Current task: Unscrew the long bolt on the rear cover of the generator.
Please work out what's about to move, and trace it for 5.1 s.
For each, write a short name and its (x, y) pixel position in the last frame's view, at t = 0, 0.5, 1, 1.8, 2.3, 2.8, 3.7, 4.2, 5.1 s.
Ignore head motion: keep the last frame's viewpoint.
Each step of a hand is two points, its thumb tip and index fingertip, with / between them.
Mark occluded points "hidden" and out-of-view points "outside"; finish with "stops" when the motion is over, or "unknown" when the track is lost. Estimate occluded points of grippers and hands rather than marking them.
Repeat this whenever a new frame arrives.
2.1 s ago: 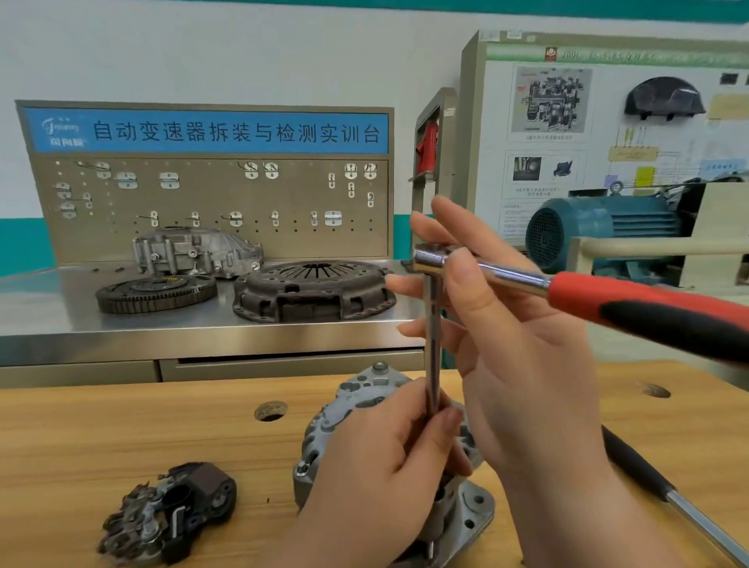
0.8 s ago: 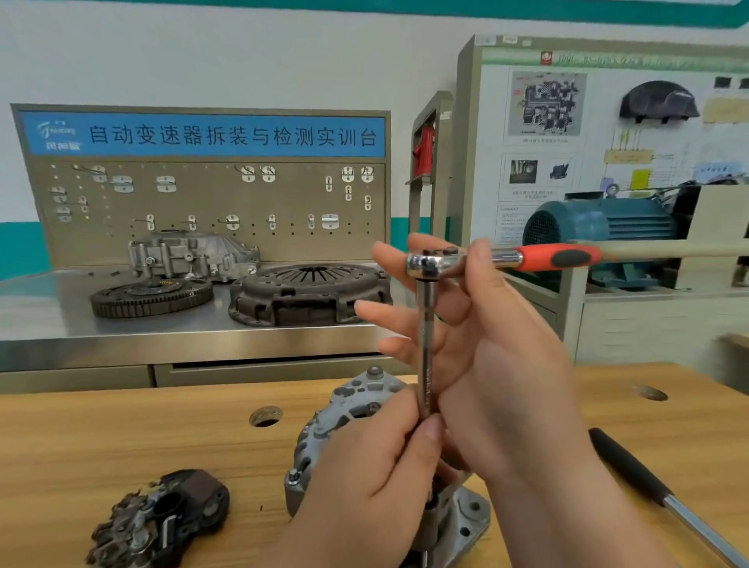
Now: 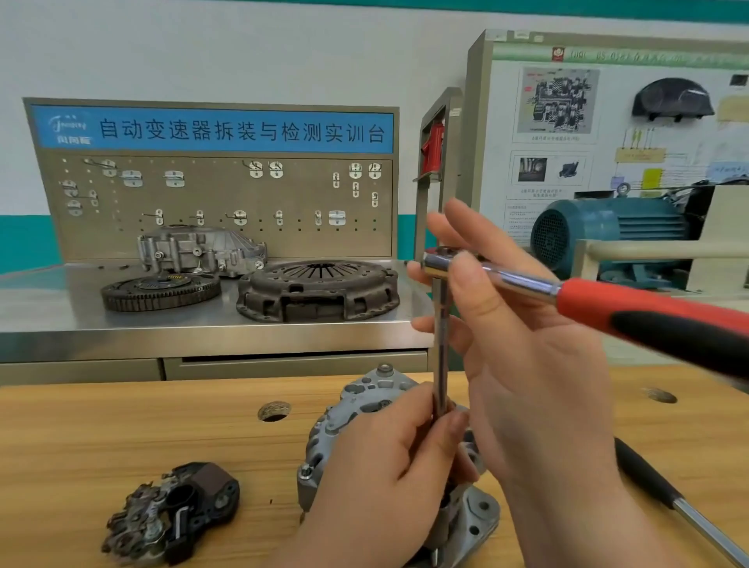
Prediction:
red-handled ratchet wrench with extension bar: (550, 292) (562, 274) (564, 269) (547, 261) (567, 272) (565, 269) (535, 298) (565, 280) (538, 259)
left hand: (461, 412)/(476, 413) (465, 421)/(480, 410) (463, 412)/(477, 407) (462, 421)/(485, 401) (464, 418)/(479, 407) (471, 419)/(478, 410) (466, 419)/(474, 420) (462, 416)/(477, 415) (458, 422)/(487, 402)
right hand: (452, 263)/(445, 201) (458, 257)/(435, 212) (458, 247)/(430, 210) (492, 241)/(421, 217) (482, 243)/(435, 212) (489, 241)/(434, 210) (441, 252)/(421, 188) (450, 254)/(435, 208) (500, 235)/(426, 231)

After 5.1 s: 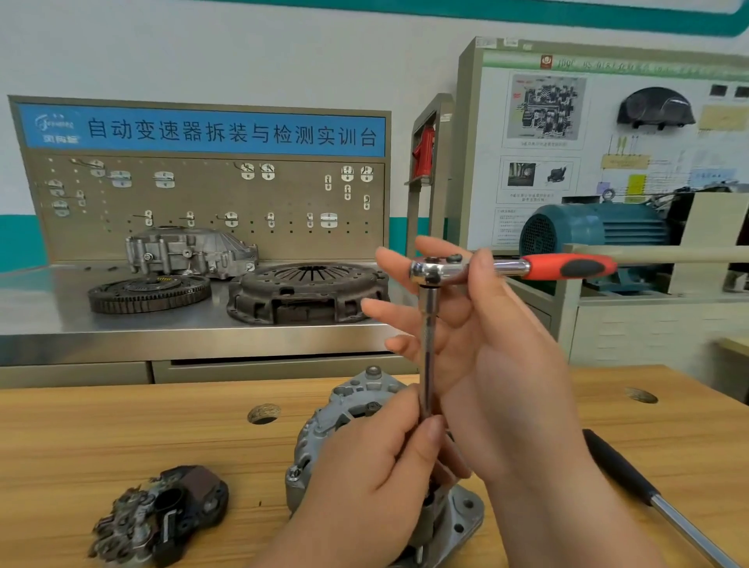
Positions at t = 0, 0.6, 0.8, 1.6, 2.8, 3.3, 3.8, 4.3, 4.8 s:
red-handled ratchet wrench with extension bar: (515, 267) (525, 269) (503, 311) (520, 270) (539, 291) (545, 285) (540, 273) (525, 268) (515, 265)
left hand: (440, 423)/(468, 403) (445, 424)/(469, 404) (448, 426)/(460, 412) (439, 416)/(462, 404) (446, 422)/(457, 413) (446, 423)/(460, 419) (446, 420)/(460, 423) (444, 422)/(463, 411) (451, 426)/(466, 402)
right hand: (478, 245)/(410, 239) (467, 241)/(408, 233) (424, 271)/(414, 208) (493, 251)/(411, 244) (428, 266)/(416, 222) (445, 255)/(421, 218) (468, 246)/(424, 216) (460, 249)/(411, 225) (465, 250)/(406, 237)

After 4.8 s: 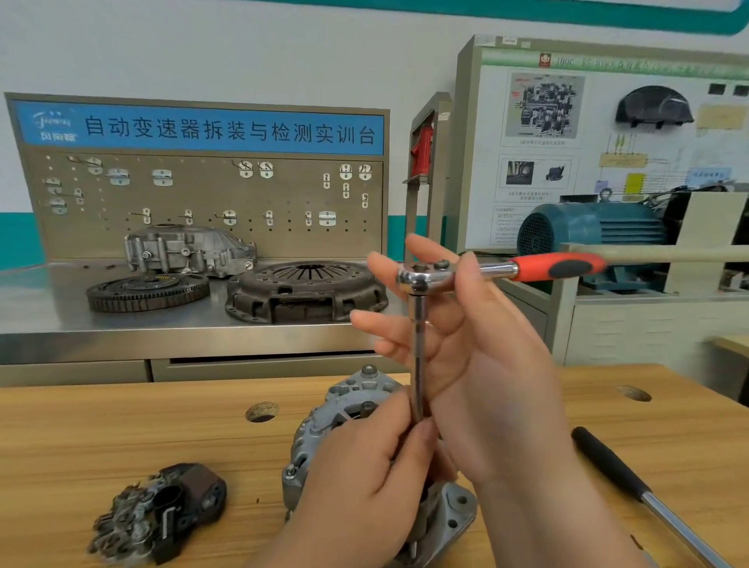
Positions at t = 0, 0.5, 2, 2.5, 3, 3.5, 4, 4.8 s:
red-handled ratchet wrench with extension bar: (506, 269) (520, 277) (521, 276) (523, 274) (544, 288) (535, 292) (539, 299) (533, 280)
left hand: (442, 426)/(458, 402) (442, 421)/(461, 418) (437, 425)/(464, 387) (437, 424)/(459, 393) (438, 420)/(458, 399) (442, 424)/(455, 406) (443, 427)/(455, 410) (438, 427)/(456, 418)
right hand: (456, 255)/(399, 240) (471, 250)/(412, 243) (475, 257)/(413, 243) (477, 251)/(411, 237) (462, 255)/(419, 221) (445, 251)/(404, 215) (454, 254)/(423, 217) (479, 248)/(406, 242)

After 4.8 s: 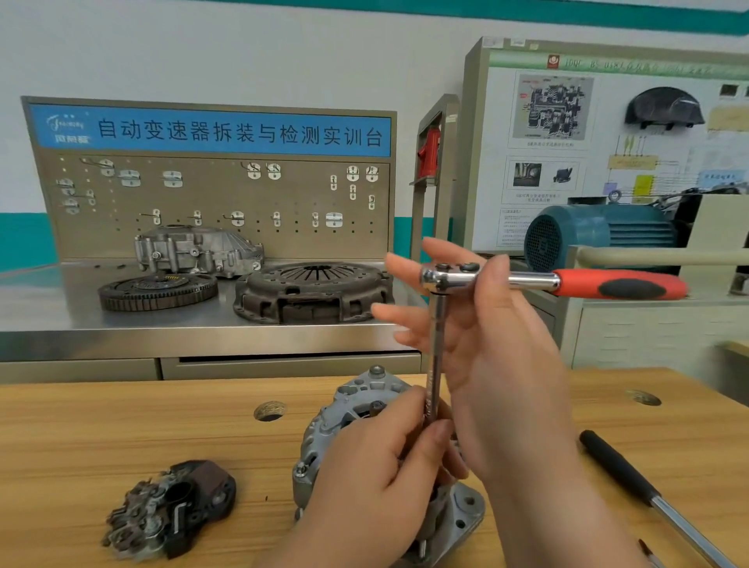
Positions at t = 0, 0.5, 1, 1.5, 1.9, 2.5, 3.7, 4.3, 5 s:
red-handled ratchet wrench with extension bar: (544, 281) (530, 276) (524, 273) (540, 281) (543, 280) (530, 276) (538, 312) (513, 309) (534, 277)
left hand: (448, 426)/(465, 417) (450, 427)/(465, 408) (452, 430)/(468, 407) (452, 420)/(473, 410) (452, 424)/(467, 400) (446, 422)/(469, 404) (455, 421)/(463, 405) (450, 421)/(458, 402) (444, 420)/(463, 398)
right hand: (491, 250)/(418, 243) (490, 256)/(411, 244) (483, 255)/(417, 242) (493, 250)/(426, 243) (492, 258)/(424, 233) (487, 259)/(420, 249) (437, 273)/(417, 232) (426, 273)/(432, 209) (492, 255)/(422, 239)

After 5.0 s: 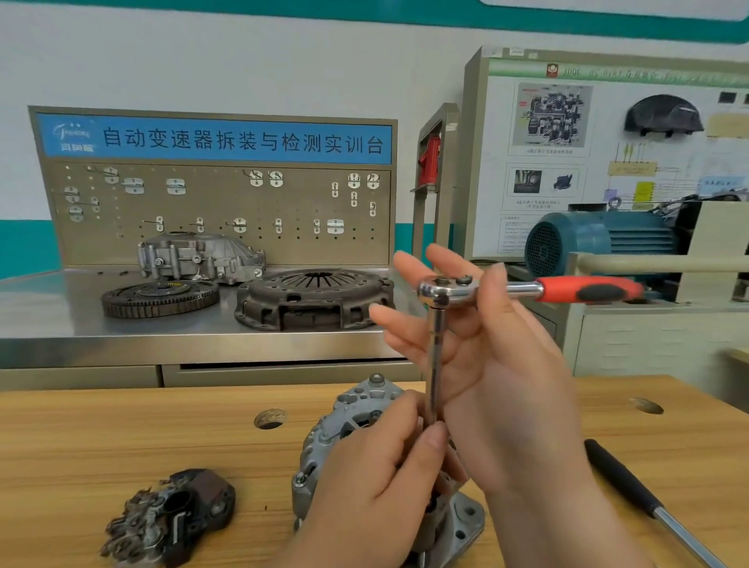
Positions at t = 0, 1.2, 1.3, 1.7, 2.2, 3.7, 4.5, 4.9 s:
red-handled ratchet wrench with extension bar: (530, 289) (526, 285) (538, 319) (536, 290) (526, 289) (513, 286) (529, 314) (512, 324)
right hand: (487, 268)/(419, 251) (467, 268)/(415, 258) (400, 287)/(373, 267) (482, 271)/(430, 236) (478, 279)/(422, 250) (485, 272)/(415, 265) (445, 273)/(408, 228) (424, 282)/(412, 241)

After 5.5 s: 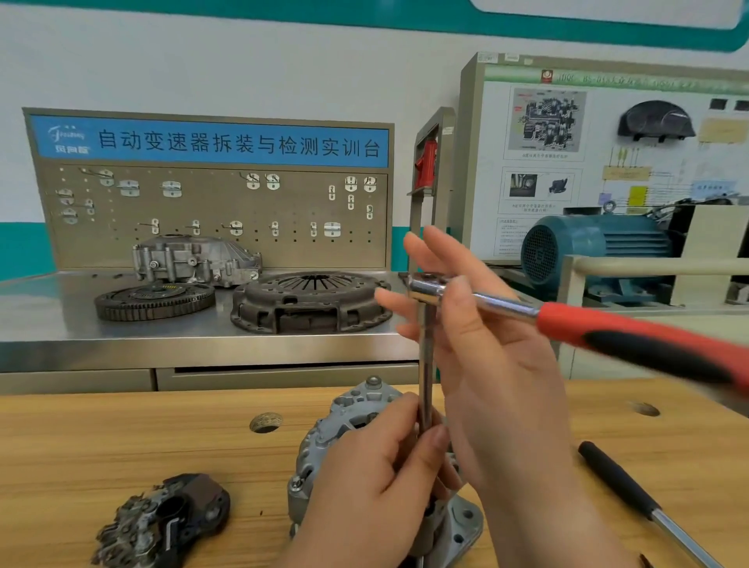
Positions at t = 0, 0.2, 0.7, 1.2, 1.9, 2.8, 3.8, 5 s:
red-handled ratchet wrench with extension bar: (529, 313) (517, 285) (525, 290) (531, 290) (530, 327) (525, 289) (527, 290) (535, 293)
right hand: (436, 274)/(414, 226) (480, 278)/(403, 262) (487, 271)/(417, 259) (491, 277)/(415, 251) (436, 282)/(422, 230) (486, 271)/(422, 256) (467, 261)/(411, 251) (448, 272)/(419, 240)

